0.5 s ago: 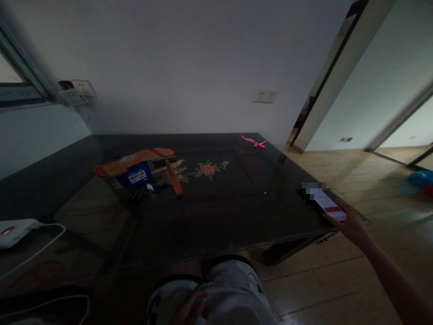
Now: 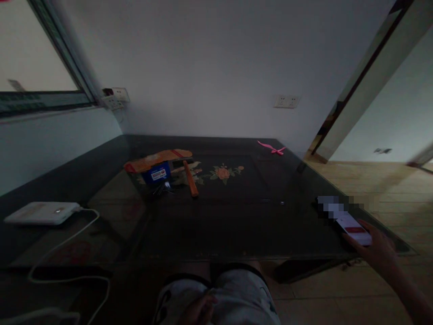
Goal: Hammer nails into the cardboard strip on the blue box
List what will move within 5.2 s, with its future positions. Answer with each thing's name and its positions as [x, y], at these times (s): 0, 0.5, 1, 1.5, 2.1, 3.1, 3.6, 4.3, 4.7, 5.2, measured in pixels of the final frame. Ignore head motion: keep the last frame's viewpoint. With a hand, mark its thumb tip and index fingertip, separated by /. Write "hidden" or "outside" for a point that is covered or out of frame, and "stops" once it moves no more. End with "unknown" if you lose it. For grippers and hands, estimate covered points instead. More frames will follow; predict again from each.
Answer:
wooden-handled hammer: [190, 178] [190, 178] [190, 178] [189, 177] [201, 178] [260, 198] stops
blue box with cardboard strip on top: [157, 169] [157, 169] [157, 167] [157, 168] [157, 168] [165, 159] [211, 187] stops
right hand: [347, 231]/[359, 222] [269, 213]/[267, 204] [205, 194]/[202, 190] [184, 177]/[188, 170] [200, 179]/[197, 171] [261, 197]/[253, 189] stops

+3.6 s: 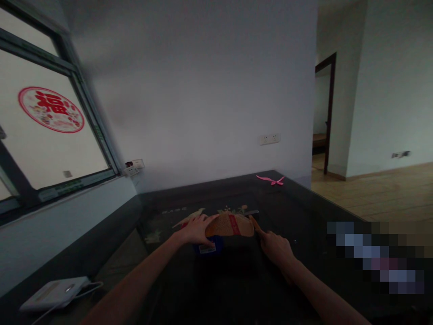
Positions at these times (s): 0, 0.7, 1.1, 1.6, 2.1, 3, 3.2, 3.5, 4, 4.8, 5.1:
wooden-handled hammer: [265, 240] [266, 243] [265, 241] [266, 243] [266, 242] [264, 243] [265, 244] [267, 246] stops
left hand: [212, 250]/[217, 215] [171, 237]/[172, 233] [182, 254]/[184, 243] [181, 269]/[186, 252] [186, 269]/[190, 251] [215, 293]/[223, 267] [216, 290]/[222, 264] [192, 266]/[200, 256] [204, 253]/[202, 233] [197, 257]/[194, 238] [197, 267]/[200, 268]

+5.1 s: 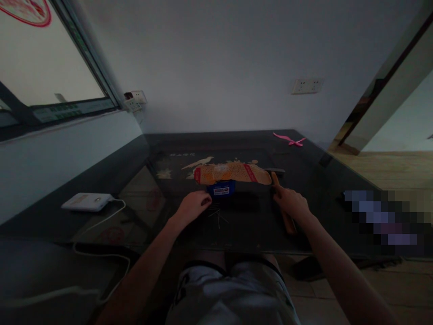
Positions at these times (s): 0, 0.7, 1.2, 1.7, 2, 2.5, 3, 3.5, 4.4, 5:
wooden-handled hammer: [281, 199] [280, 198] [281, 198] [281, 198] [281, 198] [282, 198] [279, 182] [274, 156] [234, 165] [234, 167]
small metal nail: hidden hidden [202, 156] [204, 165] stops
left hand: [209, 203]/[211, 204] [214, 202]/[213, 204] [202, 157]/[203, 154] [205, 164]/[204, 162] [205, 165]/[205, 163] stops

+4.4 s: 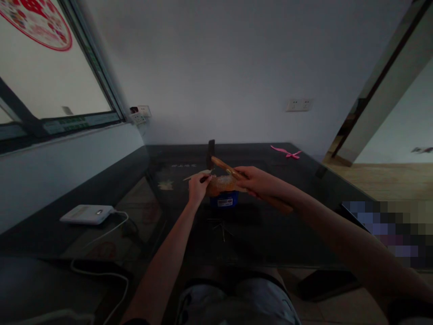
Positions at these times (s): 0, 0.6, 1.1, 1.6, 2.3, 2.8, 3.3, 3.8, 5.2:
wooden-handled hammer: [240, 177] [241, 178] [250, 181] [262, 184] [264, 187] [264, 187] [261, 187] [257, 190] [246, 182]
small metal nail: hidden hidden hidden hidden hidden [223, 194] [215, 172] [215, 176] [214, 178]
left hand: [211, 177]/[212, 177] [211, 177]/[212, 177] [211, 177]/[212, 176] [213, 200]/[217, 199] [214, 216]/[214, 217] [218, 196]/[222, 194] [215, 173]/[215, 172] [215, 176]/[216, 173] [215, 178]/[215, 176]
right hand: [237, 184]/[230, 180] [236, 187]/[230, 182] [245, 188]/[241, 176] [257, 189]/[253, 178] [259, 188]/[253, 179] [257, 188]/[254, 180] [254, 189]/[252, 179] [250, 192]/[247, 181] [242, 190]/[232, 182]

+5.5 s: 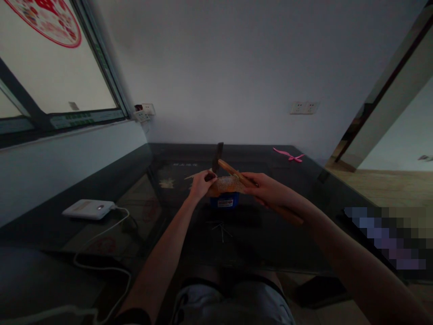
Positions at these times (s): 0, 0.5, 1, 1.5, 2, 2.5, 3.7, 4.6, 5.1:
wooden-handled hammer: [248, 184] [257, 188] [264, 192] [263, 193] [263, 193] [263, 193] [258, 184] [254, 186] [252, 189]
small metal nail: hidden hidden hidden hidden [217, 218] [218, 172] [218, 178] stops
left hand: [216, 179]/[216, 178] [216, 179]/[216, 178] [209, 175]/[208, 169] [214, 223]/[216, 221] [215, 219]/[215, 220] [218, 177]/[218, 176] stops
right hand: [242, 193]/[233, 183] [251, 193]/[247, 179] [258, 194]/[254, 181] [256, 195]/[252, 184] [257, 195]/[253, 183] [256, 195]/[253, 183] [251, 190]/[245, 176] [247, 194]/[237, 182] [247, 196]/[237, 185]

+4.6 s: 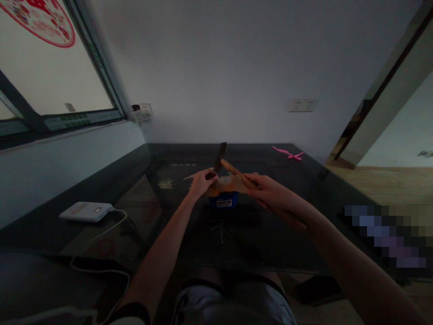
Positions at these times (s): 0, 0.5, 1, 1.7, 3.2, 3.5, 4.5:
wooden-handled hammer: [252, 186] [250, 189] [255, 189] [265, 192] [263, 195] [261, 196] [258, 182]
left hand: [217, 178]/[217, 177] [217, 179]/[216, 178] [217, 179]/[216, 178] [216, 203]/[219, 201] [220, 174]/[219, 173] [220, 176]/[220, 175] [220, 178]/[219, 178]
right hand: [245, 194]/[235, 182] [245, 196]/[235, 185] [247, 195]/[238, 183] [259, 195]/[254, 182] [256, 197]/[252, 187] [254, 198]/[251, 186] [250, 191]/[241, 179]

